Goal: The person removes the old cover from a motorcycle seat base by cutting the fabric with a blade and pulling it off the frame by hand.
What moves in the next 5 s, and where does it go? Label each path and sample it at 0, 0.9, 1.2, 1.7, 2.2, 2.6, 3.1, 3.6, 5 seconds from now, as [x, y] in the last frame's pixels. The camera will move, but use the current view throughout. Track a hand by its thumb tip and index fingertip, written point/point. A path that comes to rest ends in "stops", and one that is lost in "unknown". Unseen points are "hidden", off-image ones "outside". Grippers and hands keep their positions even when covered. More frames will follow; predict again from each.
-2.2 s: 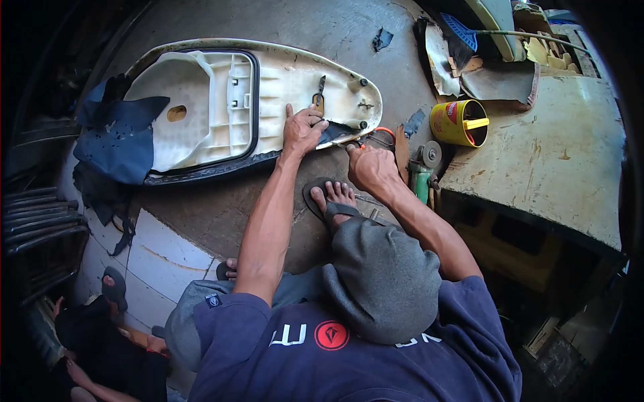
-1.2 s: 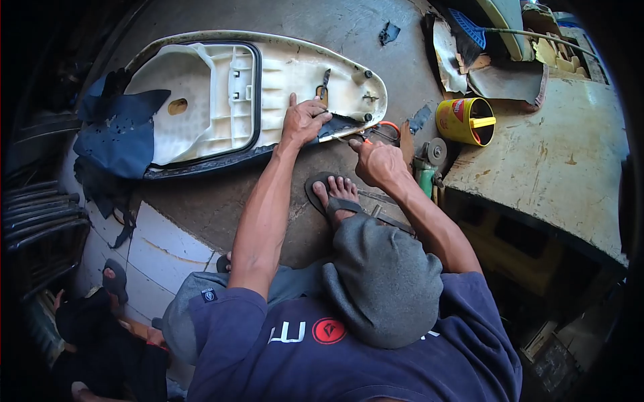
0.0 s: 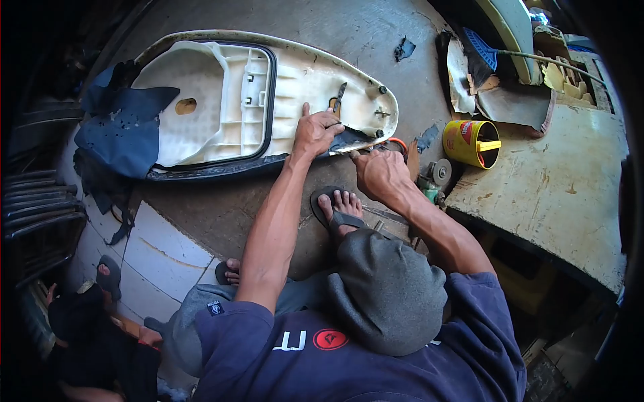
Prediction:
white plastic motorcycle seat base: [256, 100] [256, 101] [257, 100] [257, 100] [251, 102] [271, 135] [273, 142] [278, 141] [285, 157]
thin metal blade tool: [352, 152] [362, 158] [386, 108] [391, 93] [380, 83] [390, 64] [387, 59] [390, 143] [370, 125]
torn dark blue seat cover piece: [346, 139] [347, 136] [359, 138] [314, 122] [336, 132] [245, 227] hidden [160, 106] [160, 106]
left hand: [342, 129]/[340, 125] [343, 126]/[340, 126] [362, 139]/[351, 131] [305, 105]/[313, 100] [326, 111]/[337, 123] [201, 253]/[214, 272] unknown
right hand: [361, 163]/[361, 162] [373, 179]/[362, 158] [376, 118]/[390, 109] [379, 112]/[391, 96] [377, 95]/[384, 87] [389, 73]/[392, 66] [386, 66]/[389, 60] [390, 165]/[394, 141] [386, 147]/[372, 126]

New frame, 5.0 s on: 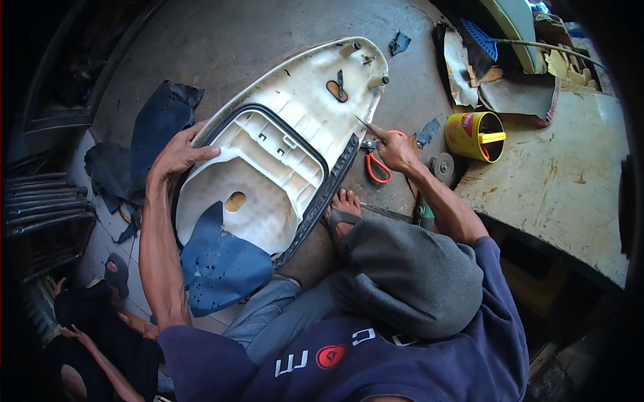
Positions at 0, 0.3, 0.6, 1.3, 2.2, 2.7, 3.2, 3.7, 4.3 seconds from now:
thin metal blade tool: [366, 125] [379, 123] [368, 118] [374, 114] [368, 112] [372, 119] [368, 127] [367, 127] [364, 136]
left hand: [220, 155]/[219, 125] [218, 158]/[216, 128] [219, 162]/[214, 134] [220, 165]/[213, 136] [220, 161]/[213, 132] [222, 163]/[212, 137] [219, 168]/[209, 143] stops
right hand: [383, 145]/[368, 125] [398, 140]/[384, 124] [384, 141]/[371, 119] [395, 127]/[378, 110] [389, 132]/[372, 111] [389, 145]/[374, 125] [386, 149]/[372, 127] [387, 149]/[374, 128] [384, 159]/[367, 135]

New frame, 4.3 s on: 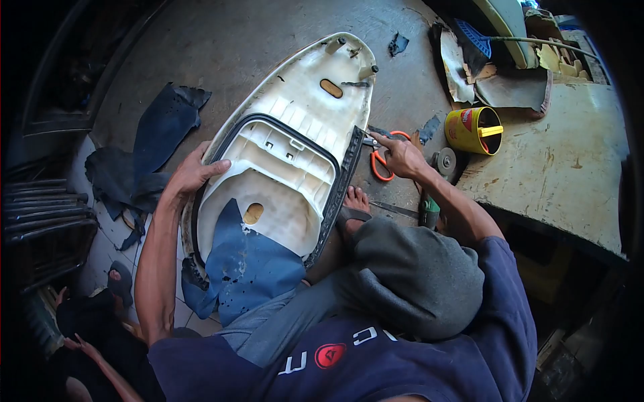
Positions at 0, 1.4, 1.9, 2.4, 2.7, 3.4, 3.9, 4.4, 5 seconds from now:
thin metal blade tool: [370, 134] [364, 140] [366, 140] [378, 151] [376, 141] [373, 142] [369, 144] [365, 144] [372, 150]
right hand: [390, 155]/[373, 133] [380, 163]/[369, 141] [385, 157]/[370, 138] [395, 163]/[383, 146] [396, 158]/[381, 138] [396, 163]/[380, 140] [390, 163]/[378, 143] [389, 163]/[371, 145] [396, 167]/[378, 147]

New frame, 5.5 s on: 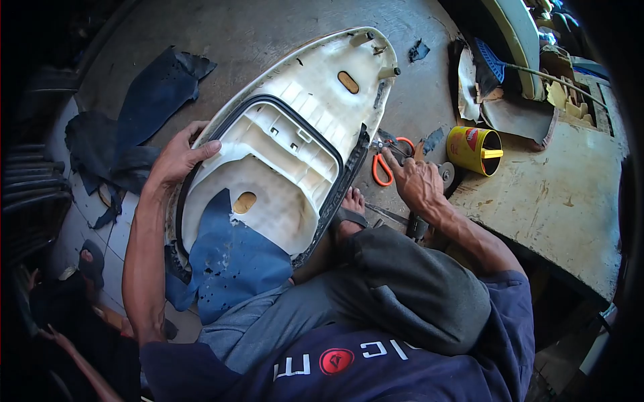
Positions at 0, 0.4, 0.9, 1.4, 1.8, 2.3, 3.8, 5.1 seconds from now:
thin metal blade tool: [383, 149] [374, 154] [370, 151] [370, 156] [369, 157] [370, 163] [366, 162] [397, 152]
right hand: [403, 171]/[389, 147] [397, 173]/[383, 150] [388, 174]/[374, 151] [390, 178]/[378, 156] [391, 180]/[373, 156] [395, 182]/[373, 159] [381, 186]/[372, 162] [395, 165]/[399, 157]

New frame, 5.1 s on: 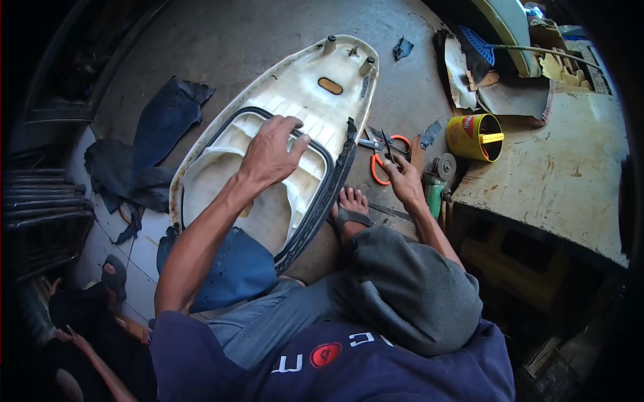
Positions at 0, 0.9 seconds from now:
white plastic motorcycle seat base: [276, 161] [283, 146]
thin metal blade tool: [388, 149] [374, 108]
left hand: [305, 139]/[298, 126] [341, 183]/[340, 179]
right hand: [386, 161]/[392, 153] [366, 113]/[367, 113]

